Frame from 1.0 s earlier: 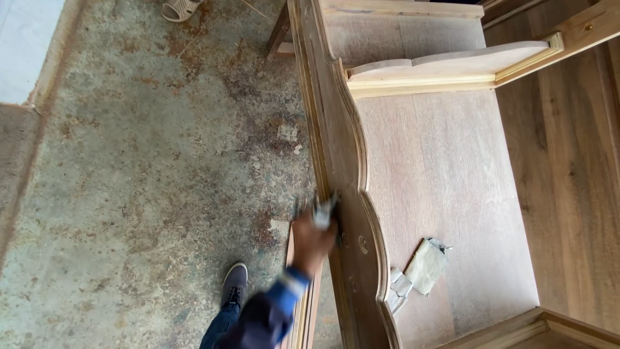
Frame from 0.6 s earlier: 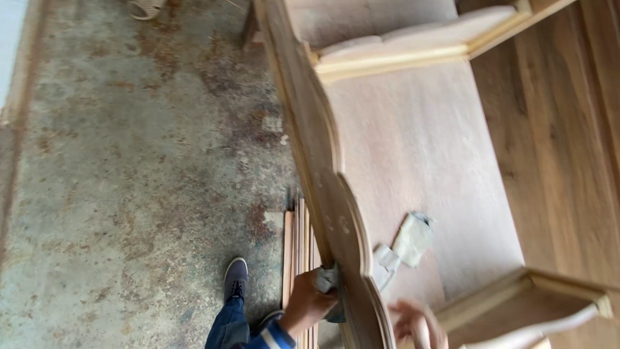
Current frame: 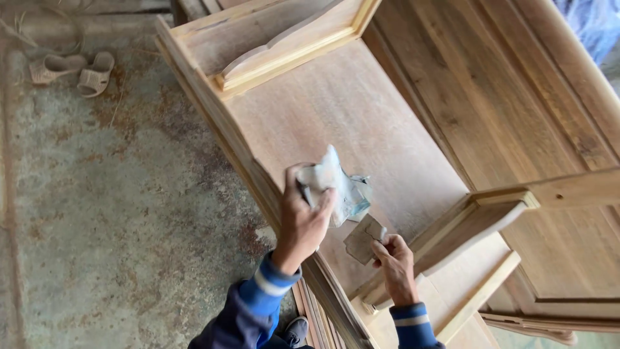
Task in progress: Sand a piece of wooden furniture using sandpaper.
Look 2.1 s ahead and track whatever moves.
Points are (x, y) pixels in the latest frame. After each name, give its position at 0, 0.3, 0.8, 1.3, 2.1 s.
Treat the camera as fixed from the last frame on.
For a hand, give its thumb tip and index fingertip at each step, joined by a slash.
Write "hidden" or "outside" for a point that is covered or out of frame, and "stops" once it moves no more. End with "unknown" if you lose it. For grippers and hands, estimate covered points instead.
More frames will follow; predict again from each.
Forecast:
large worn grey sandpaper sheet: (331, 184) (362, 224) (351, 277) (326, 316) (345, 327)
small folded grey sandpaper: (380, 236) (409, 258) (414, 301) (380, 345) hidden
left hand: (327, 190)/(310, 171) (358, 220)/(364, 206) (354, 275)/(355, 257) (328, 285)/(338, 279) (349, 322)/(348, 302)
right hand: (373, 243)/(377, 245) (410, 256)/(415, 247) (388, 284)/(386, 276) (358, 329)/(368, 318) (373, 325)/(361, 319)

